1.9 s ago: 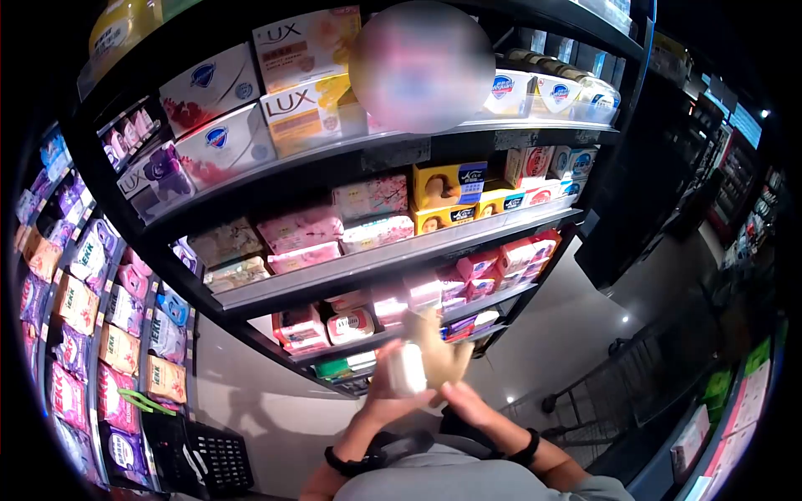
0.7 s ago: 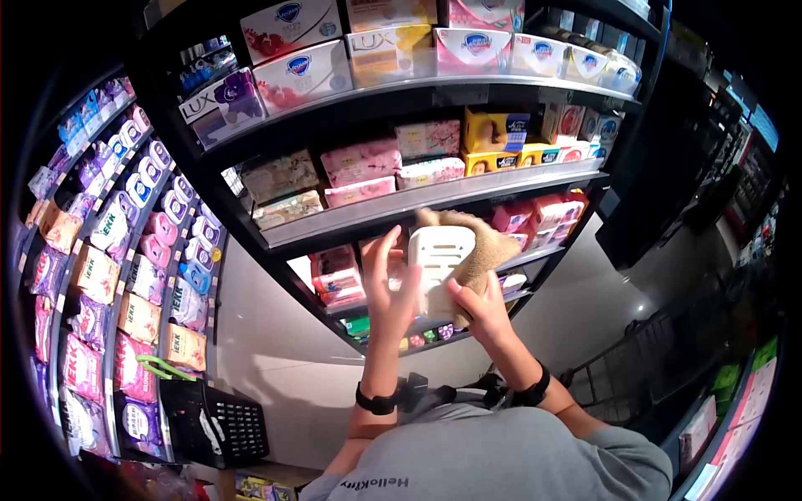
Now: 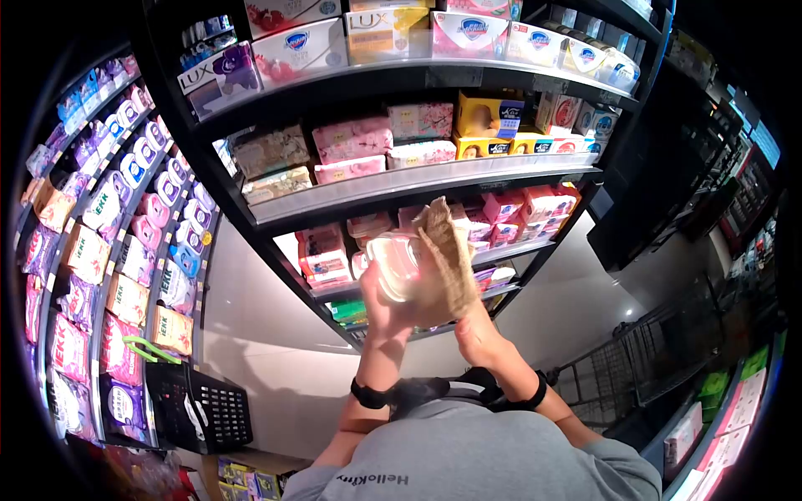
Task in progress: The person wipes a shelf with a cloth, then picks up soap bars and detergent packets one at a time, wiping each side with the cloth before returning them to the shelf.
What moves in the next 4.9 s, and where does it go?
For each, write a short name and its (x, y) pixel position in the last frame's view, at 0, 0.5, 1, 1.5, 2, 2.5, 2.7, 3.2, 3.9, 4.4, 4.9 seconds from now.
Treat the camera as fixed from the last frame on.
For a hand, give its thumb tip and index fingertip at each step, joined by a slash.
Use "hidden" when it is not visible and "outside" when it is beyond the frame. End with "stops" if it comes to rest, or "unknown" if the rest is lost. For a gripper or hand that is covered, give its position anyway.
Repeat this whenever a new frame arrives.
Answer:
tan cloth: (445, 261) (383, 270) (439, 272) (461, 266) (517, 253) (499, 248) (507, 249) (503, 247) (502, 247) (494, 263) (511, 269)
soap in white plastic case: (393, 267) (389, 277) (384, 288) (423, 278) (461, 282) (459, 256) (467, 256) (456, 255) (453, 256) (457, 257) (464, 265)
left hand: (366, 257)/(401, 235) (345, 263)/(377, 234) (315, 300)/(343, 242) (399, 298)/(391, 232) (467, 314)/(433, 250) (449, 289)/(449, 249) (446, 287)/(459, 255) (444, 285)/(458, 260) (441, 283)/(458, 262) (443, 287)/(459, 266) (456, 293)/(473, 280)
right hand: (459, 313)/(431, 272) (387, 325)/(385, 263) (434, 303)/(434, 272) (454, 279)/(454, 252) (515, 262)/(504, 248) (482, 288)/(486, 240) (485, 285)/(488, 231) (494, 270)/(491, 239) (491, 259)/(494, 230) (490, 282)/(470, 250) (497, 285)/(496, 245)

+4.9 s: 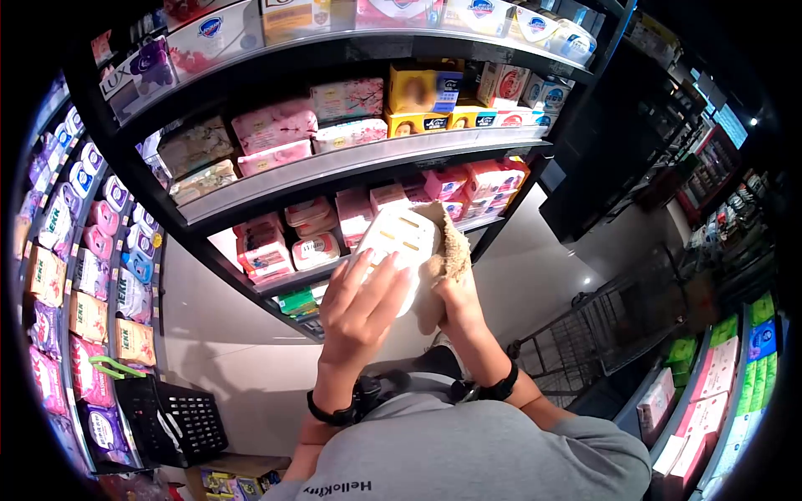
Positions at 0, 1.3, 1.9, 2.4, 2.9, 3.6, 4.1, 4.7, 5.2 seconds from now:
tan cloth: (450, 253) (436, 265) (454, 272) (447, 282) (450, 275) (413, 287) (384, 279) (395, 284) (408, 290)
soap in white plastic case: (395, 253) (388, 256) (410, 266) (405, 281) (407, 270) (360, 262) (346, 281) (313, 248) (319, 241)
left hand: (389, 284)/(405, 270) (392, 291)/(384, 262) (406, 299)/(424, 280) (405, 300)/(385, 264) (401, 308)/(366, 240) (383, 301)/(332, 242) (344, 286)/(339, 273) (304, 244)/(305, 245) (309, 239)/(298, 243)
right hand: (434, 273)/(433, 228) (421, 274)/(400, 260) (438, 279)/(429, 257) (420, 300)/(418, 253) (420, 283)/(421, 253) (396, 291)/(392, 272) (371, 282)/(371, 268) (388, 283)/(387, 268) (409, 293)/(405, 273)

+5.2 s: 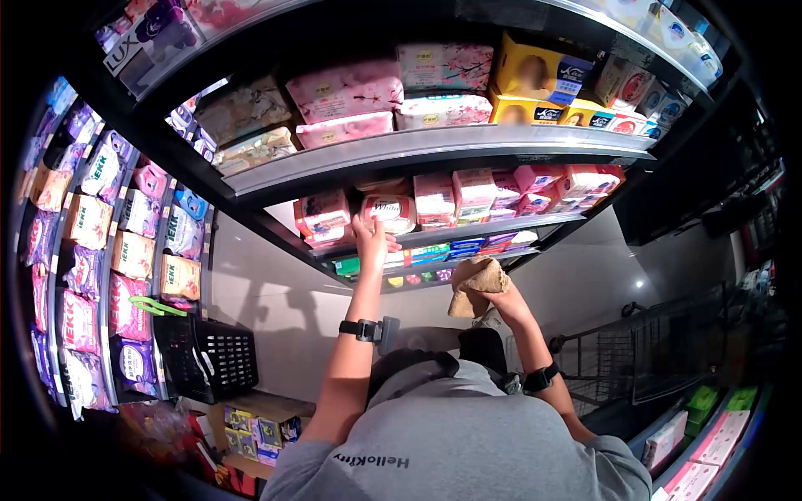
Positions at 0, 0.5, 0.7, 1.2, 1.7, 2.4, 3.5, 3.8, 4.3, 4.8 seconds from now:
tan cloth: (476, 284) (481, 284) (497, 274) (533, 287) (536, 275) (554, 292) (520, 322) (537, 319) (518, 312) (499, 323)
pink wrapped soap bar: (474, 188) (474, 188) (474, 188) (489, 189) (479, 263) (491, 332) (451, 327) (469, 323) (454, 295) (438, 315)
left hand: (378, 210)/(365, 210) (396, 227)/(366, 224) (461, 238)/(445, 195) (484, 209)/(481, 180) (495, 302)/(454, 222) (495, 365)/(466, 276) (494, 382)/(451, 274) (478, 386)/(464, 266) (474, 359)/(437, 254) (405, 345)/(417, 249)
right hand: (477, 289)/(476, 265) (485, 293)/(486, 266) (510, 286)/(502, 255) (553, 293)/(538, 264) (486, 317)/(513, 223) (514, 296)/(526, 260) (469, 328)/(492, 259) (504, 320)/(524, 271) (472, 310)/(498, 259) (452, 337)/(482, 272)

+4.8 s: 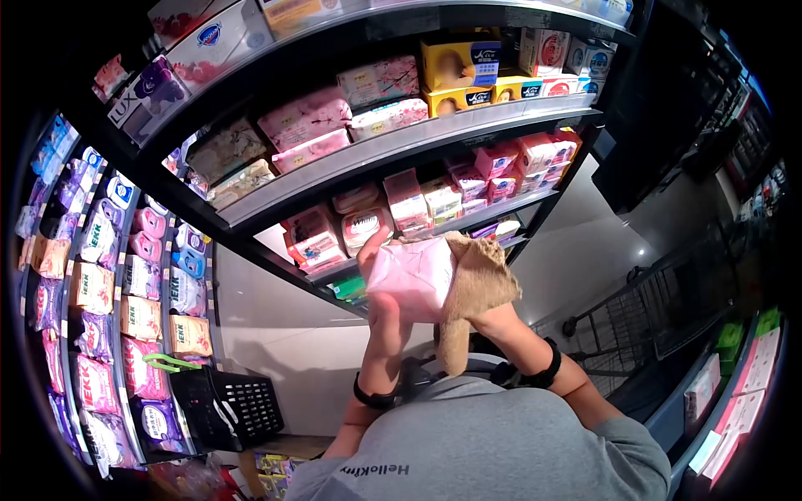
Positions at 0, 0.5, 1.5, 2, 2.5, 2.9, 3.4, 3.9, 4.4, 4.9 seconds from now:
tan cloth: (476, 284) (473, 274) (477, 292) (492, 280) (495, 280) (502, 283) (492, 309) (492, 284) (488, 279) (499, 279)
pink wrapped soap bar: (411, 278) (408, 262) (411, 296) (443, 291) (438, 307) (453, 252) (425, 284) (438, 301) (438, 295) (459, 298)
left hand: (379, 297)/(383, 230) (396, 285)/(385, 226) (431, 344)/(398, 245) (472, 331)/(424, 237) (463, 351)/(406, 251) (424, 279)/(420, 232) (408, 283)/(420, 245) (462, 340)/(421, 257) (458, 316)/(392, 248) (462, 319)/(458, 261)
right hand: (436, 306)/(449, 243) (433, 280)/(444, 238) (423, 334)/(422, 246) (450, 287)/(449, 244) (461, 292)/(456, 248) (447, 279)/(474, 232) (446, 301)/(460, 274) (460, 296)/(461, 237) (467, 288)/(461, 247) (474, 299)/(474, 238)

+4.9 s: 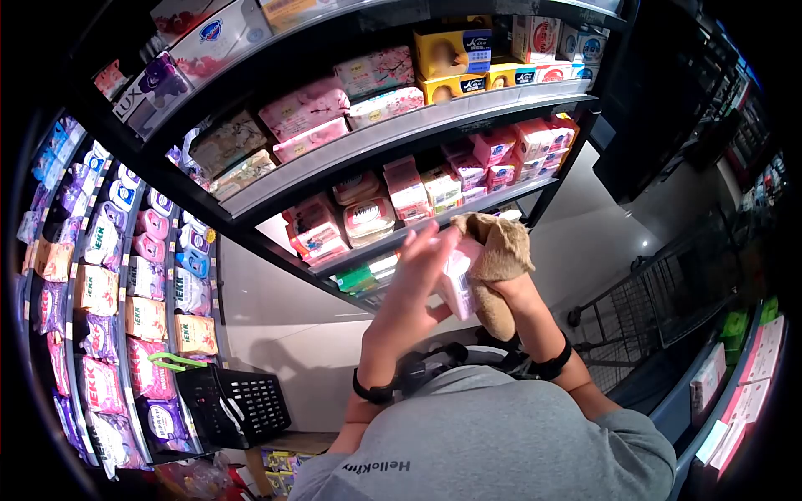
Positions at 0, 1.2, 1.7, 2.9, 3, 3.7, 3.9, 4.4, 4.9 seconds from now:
tan cloth: (499, 259) (484, 295) (478, 288) (479, 194) (471, 183) (466, 183) (482, 197) (521, 224) (456, 227)
pink wrapped soap bar: (459, 276) (415, 289) (405, 293) (448, 183) (440, 175) stops
pink wrapped soap bar: (405, 183) (405, 183) (405, 183) (405, 183) (405, 183) (407, 183) (408, 188) (410, 205) (403, 202)
left hand: (463, 300)/(456, 238) (422, 302)/(415, 225) (392, 312)/(406, 225) (457, 207)/(436, 195) (451, 194)/(430, 188) (411, 199)/(392, 178) (409, 210)/(397, 189) (409, 218)/(392, 202) (416, 229)/(389, 200)
right hand: (475, 279)/(472, 219) (446, 308)/(443, 290) (444, 294)/(442, 280) (466, 188)/(467, 177) (459, 178)/(461, 168) (444, 176)/(447, 169) (469, 195)/(464, 181) (509, 217)/(508, 194) (431, 226)/(425, 194)

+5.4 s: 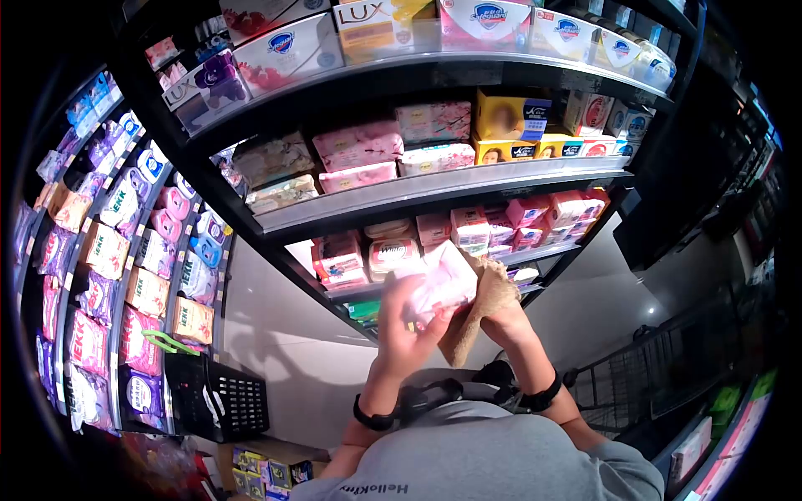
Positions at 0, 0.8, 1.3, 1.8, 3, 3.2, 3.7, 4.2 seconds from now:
tan cloth: (484, 301) (511, 303) (515, 311) (500, 317) (476, 312) (479, 314) (491, 329) (563, 321)
pink wrapped soap bar: (437, 281) (454, 299) (455, 307) (446, 308) (414, 299) (418, 300) (454, 297) (542, 299)
left hand: (444, 310)/(419, 272) (457, 326)/(444, 293) (457, 333)/(441, 298) (450, 329)/(430, 301) (429, 317)/(397, 279) (433, 322)/(399, 276) (450, 316)/(408, 260) (531, 314)/(508, 248)
right hand: (470, 307)/(466, 258) (484, 307)/(491, 273) (484, 318)/(488, 281) (468, 332)/(478, 296) (443, 327)/(453, 293) (442, 328)/(455, 292) (464, 334)/(484, 291) (538, 327)/(550, 296)

